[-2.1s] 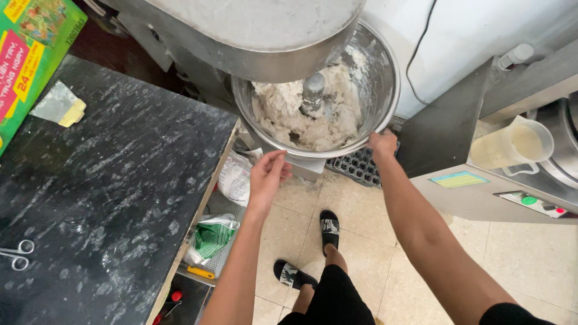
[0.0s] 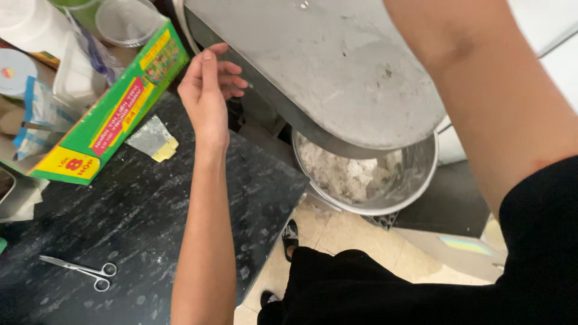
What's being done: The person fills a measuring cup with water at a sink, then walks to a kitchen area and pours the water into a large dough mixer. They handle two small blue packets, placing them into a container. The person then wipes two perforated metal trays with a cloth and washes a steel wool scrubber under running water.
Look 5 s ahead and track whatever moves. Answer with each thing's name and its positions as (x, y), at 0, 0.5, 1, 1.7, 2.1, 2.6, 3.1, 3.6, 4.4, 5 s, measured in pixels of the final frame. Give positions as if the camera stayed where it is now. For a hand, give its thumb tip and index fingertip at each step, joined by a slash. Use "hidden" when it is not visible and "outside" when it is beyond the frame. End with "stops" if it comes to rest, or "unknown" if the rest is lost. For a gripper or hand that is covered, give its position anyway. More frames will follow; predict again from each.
left hand: (208, 55)/(226, 48) (285, 205)/(286, 180) (385, 250)/(379, 222) (374, 174)/(381, 171) (346, 194)/(354, 191) (264, 317)/(276, 310) outside outside outside outside

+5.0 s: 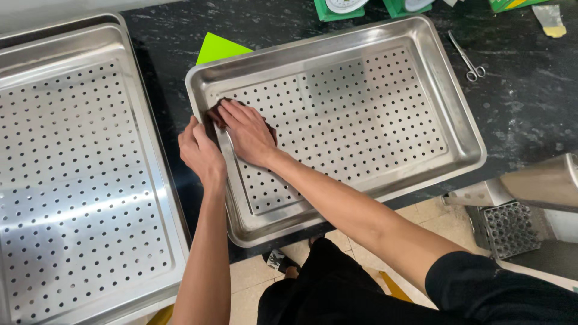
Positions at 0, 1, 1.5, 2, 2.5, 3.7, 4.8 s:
dark brown cloth: (242, 125) (239, 119) (267, 208) (258, 155) (263, 176) (258, 184) (350, 157)
perforated metal tray: (332, 128) (339, 120) (335, 117) (337, 117) (336, 118) (333, 121) (322, 137)
left hand: (196, 125)/(193, 116) (185, 127)/(197, 126) (187, 125)/(199, 125) (188, 126)/(197, 121) (189, 126)/(197, 119) (182, 126)/(200, 120) (218, 134)/(206, 122)
right hand: (235, 125)/(224, 104) (222, 127)/(209, 112) (265, 222)/(244, 222) (254, 167)/(234, 158) (252, 184)/(237, 172) (247, 183)/(244, 177) (341, 148)/(334, 139)

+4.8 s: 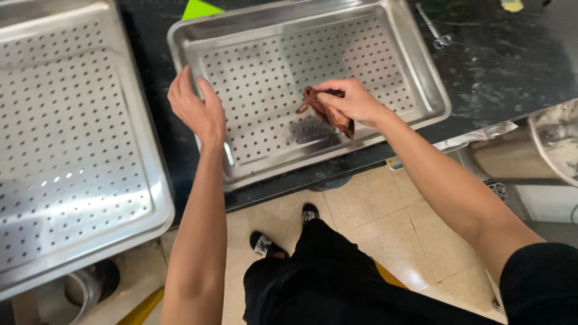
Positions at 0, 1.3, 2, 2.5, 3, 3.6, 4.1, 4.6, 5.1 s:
dark brown cloth: (330, 108) (426, 109) (244, 160) (235, 161) (124, 274) outside outside (131, 266) (429, 100)
left hand: (203, 80)/(192, 69) (342, 120)/(324, 92) (167, 143)/(182, 125) (170, 127)/(179, 115) outside/(70, 281) outside outside (75, 288)/(80, 255) (208, 103)/(187, 94)
right hand: (320, 96)/(314, 89) (432, 101)/(425, 87) (247, 168)/(245, 159) (213, 166)/(218, 171) (98, 258)/(82, 282) outside outside (180, 295)/(154, 249) (428, 91)/(429, 89)

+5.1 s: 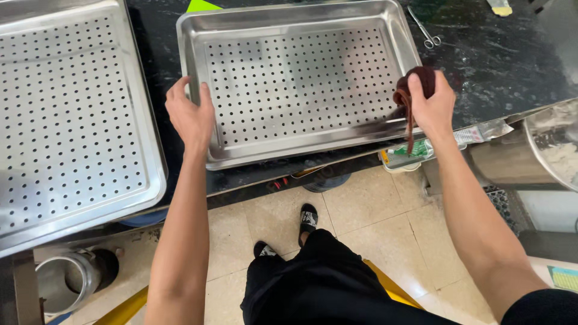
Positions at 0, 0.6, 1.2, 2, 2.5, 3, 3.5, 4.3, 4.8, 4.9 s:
dark brown cloth: (415, 90) (243, 121) (292, 83) (299, 44) (228, 94) (214, 164) (316, 113) (388, 41) (255, 47) (234, 48)
perforated metal tray: (303, 83) (303, 83) (303, 80) (303, 71) (300, 72) (309, 77) (309, 75) (308, 65) (308, 56) (306, 56)
left hand: (206, 86)/(187, 77) (200, 81)/(180, 76) (201, 81)/(184, 84) (191, 88)/(185, 88) (186, 87)/(184, 84) (173, 80)/(191, 84) (227, 71)/(210, 56) (211, 71)/(184, 68) (202, 71)/(184, 66) (198, 72)/(191, 67)
right hand: (414, 80)/(416, 80) (212, 143)/(214, 117) (265, 91)/(282, 73) (281, 46)/(296, 31) (227, 115)/(224, 108) (208, 153)/(207, 167) (309, 108)/(302, 98) (375, 31)/(383, 34) (230, 49)/(236, 46) (208, 50)/(212, 44)

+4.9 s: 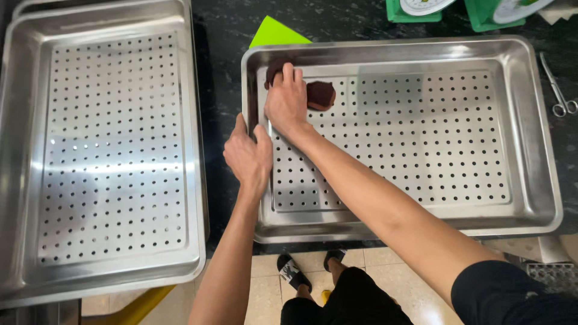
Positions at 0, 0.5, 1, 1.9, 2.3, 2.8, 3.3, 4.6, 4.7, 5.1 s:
dark brown cloth: (300, 88) (292, 165) (279, 268) (335, 209) (504, 101) (497, 208) (494, 207) (378, 209) (317, 209) (304, 216)
perforated metal tray: (394, 140) (383, 153) (386, 156) (399, 199) (395, 169) (383, 161) (374, 164) (385, 161) (389, 163) (392, 164)
left hand: (256, 129)/(249, 115) (237, 119)/(240, 110) (232, 113)/(251, 115) (305, 207)/(343, 188) (422, 260)/(417, 194) (399, 250)/(397, 196) (397, 251)/(394, 198) (241, 166)/(246, 177) (241, 167)/(247, 174) (255, 166)/(238, 178)
right hand: (270, 88)/(276, 81) (276, 191)/(275, 182) (267, 252)/(271, 264) (328, 224)/(327, 195) (494, 113)/(514, 85) (505, 217)/(504, 209) (512, 217)/(512, 203) (378, 216)/(380, 208) (316, 214)/(316, 209) (299, 198)/(287, 199)

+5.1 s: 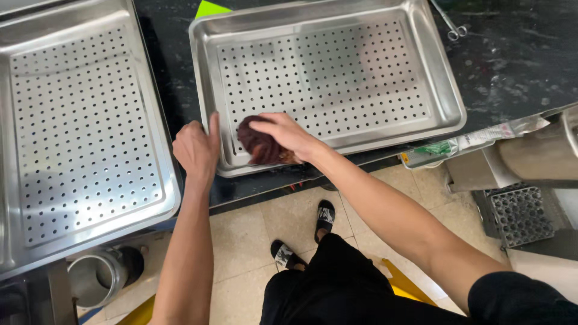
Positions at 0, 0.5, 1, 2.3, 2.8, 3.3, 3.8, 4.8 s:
dark brown cloth: (262, 141) (356, 165) (308, 178) (192, 147) (196, 147) (210, 159) (223, 161) (383, 95)
perforated metal tray: (323, 83) (320, 82) (230, 65) (59, 129) (62, 132) (62, 118) (66, 103) (80, 104)
left hand: (216, 116)/(204, 132) (203, 108)/(189, 113) (66, 105)/(63, 106) (96, 214)/(75, 213) (86, 215)/(102, 237) (88, 202)/(104, 221) (68, 186)/(96, 176) (220, 93)/(198, 76)
right hand: (253, 123)/(246, 130) (343, 135)/(336, 150) (308, 136)/(298, 146) (146, 131)/(149, 123) (152, 132)/(164, 108) (179, 138)/(180, 134) (196, 140)/(196, 139) (385, 82)/(392, 66)

